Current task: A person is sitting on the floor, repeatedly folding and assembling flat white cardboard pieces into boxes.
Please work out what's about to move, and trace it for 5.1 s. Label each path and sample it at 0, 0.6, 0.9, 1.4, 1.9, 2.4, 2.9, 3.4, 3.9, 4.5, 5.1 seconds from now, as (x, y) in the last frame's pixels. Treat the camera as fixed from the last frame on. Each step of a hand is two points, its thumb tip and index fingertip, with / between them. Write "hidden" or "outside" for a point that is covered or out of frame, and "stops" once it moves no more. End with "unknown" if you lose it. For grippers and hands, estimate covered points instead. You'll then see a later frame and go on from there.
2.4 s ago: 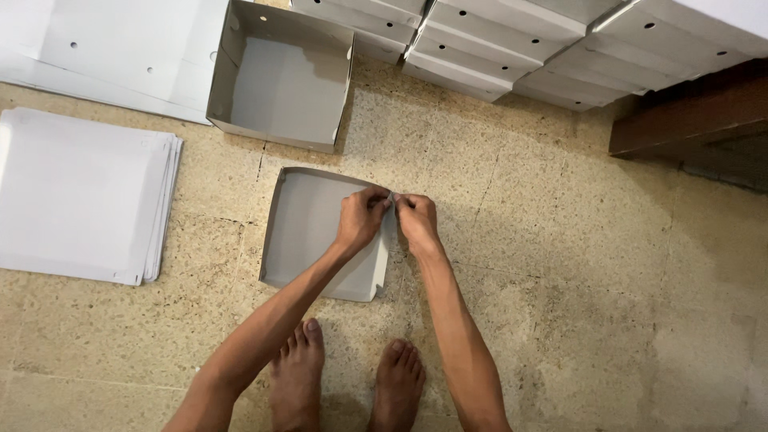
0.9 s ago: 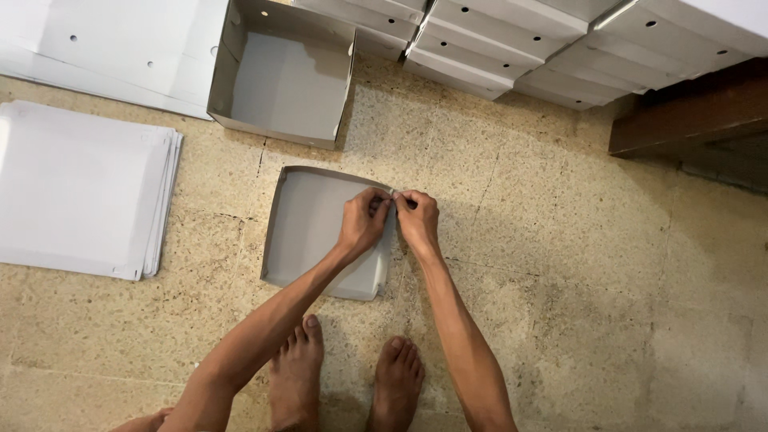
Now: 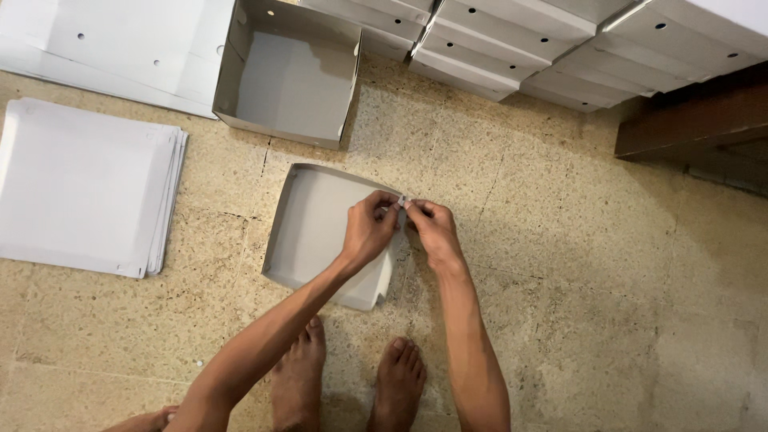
shallow white cardboard box lid with grey inside: (332, 235) (347, 233) (355, 230) (373, 254) (382, 253) (398, 243) (395, 265) (387, 271) (372, 267) (380, 254) (378, 261)
left hand: (397, 207)/(401, 203) (416, 226)/(421, 219) (413, 216)/(423, 203) (427, 213)/(434, 214) (441, 214)/(443, 211) (427, 206)/(430, 199) (434, 210)/(445, 203) (422, 213)/(430, 211) (406, 207)/(412, 195) (336, 201)/(353, 189) (338, 208)/(355, 204)
right hand: (397, 203)/(394, 205) (423, 217)/(421, 219) (430, 217)/(430, 213) (425, 225)/(433, 213) (434, 232)/(446, 209) (458, 220)/(459, 203) (442, 223)/(444, 205) (425, 225)/(427, 209) (421, 212)/(420, 210) (436, 215)/(434, 198) (443, 221)/(432, 213)

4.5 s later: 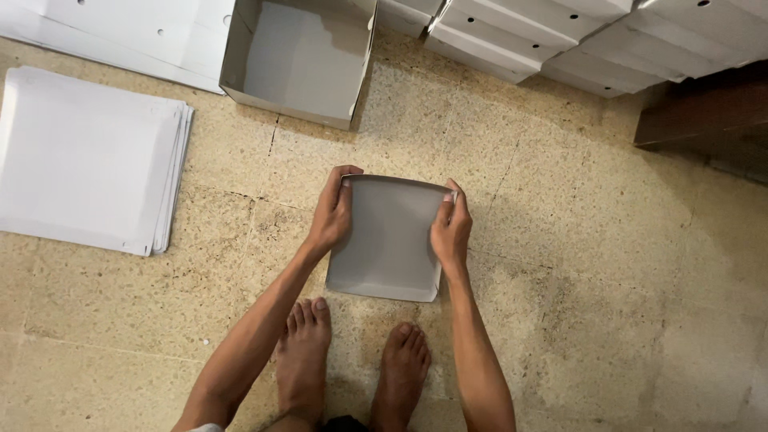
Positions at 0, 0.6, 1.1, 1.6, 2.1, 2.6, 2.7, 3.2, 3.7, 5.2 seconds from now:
shallow white cardboard box lid with grey inside: (389, 238) (387, 245) (384, 264) (385, 267) (386, 267) (389, 240) (390, 239) (384, 241) (381, 239) (379, 213)
left hand: (345, 182)/(363, 170) (348, 189)/(365, 186) (354, 200)/(371, 200) (359, 202)/(376, 201) (359, 202)/(377, 203) (353, 185)/(356, 168) (356, 192)/(354, 168) (423, 311)/(423, 294) (425, 303)/(416, 303) (405, 288)/(407, 284)
right hand: (448, 199)/(446, 182) (455, 206)/(444, 197) (456, 230)/(447, 220) (459, 240)/(450, 229) (459, 239)/(451, 228) (463, 265)/(460, 256) (454, 276)/(452, 268) (432, 298)/(426, 295) (431, 298)/(423, 303) (413, 282)/(409, 282)

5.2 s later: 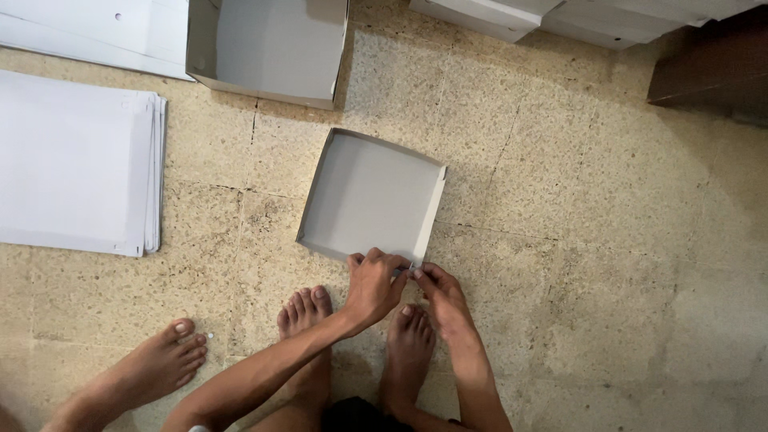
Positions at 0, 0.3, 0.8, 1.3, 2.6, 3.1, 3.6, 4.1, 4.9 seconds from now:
shallow white cardboard box lid with grey inside: (372, 199) (370, 195) (362, 191) (357, 191) (350, 196) (354, 211) (363, 213) stops
left hand: (404, 275)/(406, 271) (402, 273)/(403, 269) (394, 267)/(395, 268) (395, 266)/(397, 266) (381, 266)/(386, 263) (290, 247)/(282, 260) (291, 251)/(294, 267) (294, 252)/(294, 266) (311, 240)/(287, 255)
right hand: (412, 269)/(407, 269) (408, 266)/(403, 263) (399, 260)/(395, 258) (400, 258)/(398, 262) (384, 265)/(394, 270) (399, 269)/(405, 282) (407, 268)/(412, 282) (407, 268)/(414, 281) (401, 258)/(417, 274)

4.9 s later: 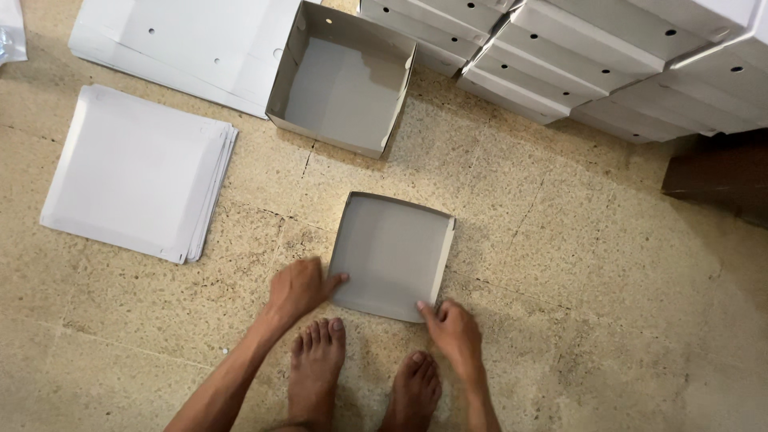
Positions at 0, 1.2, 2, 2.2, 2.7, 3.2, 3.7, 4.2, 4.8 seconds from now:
shallow white cardboard box lid with grey inside: (391, 256) (377, 247) (385, 258) (400, 266) (424, 281) (487, 276) (401, 257) (374, 251) (373, 254)
deep cardboard box base with grey inside: (342, 82) (342, 82) (342, 82) (342, 82) (342, 82) (369, 206) (378, 250) hidden hidden
left hand: (343, 272)/(319, 283) (340, 192)/(355, 188) (367, 197)/(375, 189) (403, 205)/(406, 191) (388, 165)/(384, 127) (404, 271)/(410, 268) (356, 280)/(347, 260) (326, 270)/(310, 247) (325, 276)/(305, 256)
right hand: (424, 302)/(437, 320) (441, 213)/(426, 200) (449, 252)/(424, 225) (417, 273)/(384, 251) (461, 284)/(425, 282) (532, 313)/(506, 296) (447, 260)/(452, 248) (426, 265)/(435, 248) (426, 294)/(440, 267)

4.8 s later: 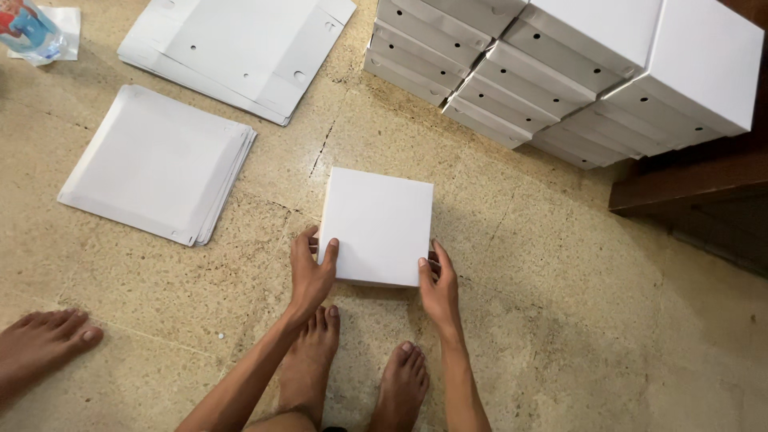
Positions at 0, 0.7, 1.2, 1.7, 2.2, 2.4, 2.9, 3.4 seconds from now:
left hand: (335, 244)/(316, 230) (326, 249)/(316, 236) (316, 269)/(313, 263) (313, 269)/(314, 251) (315, 242)/(326, 228) (301, 246)/(318, 237) (301, 256)/(300, 261) (342, 219)/(319, 207)
right hand: (422, 259)/(433, 242) (419, 265)/(421, 254) (403, 278)/(422, 257) (392, 291)/(424, 257) (425, 198)/(447, 181) (421, 196)/(433, 182) (418, 206)/(424, 196) (419, 237)/(430, 232)

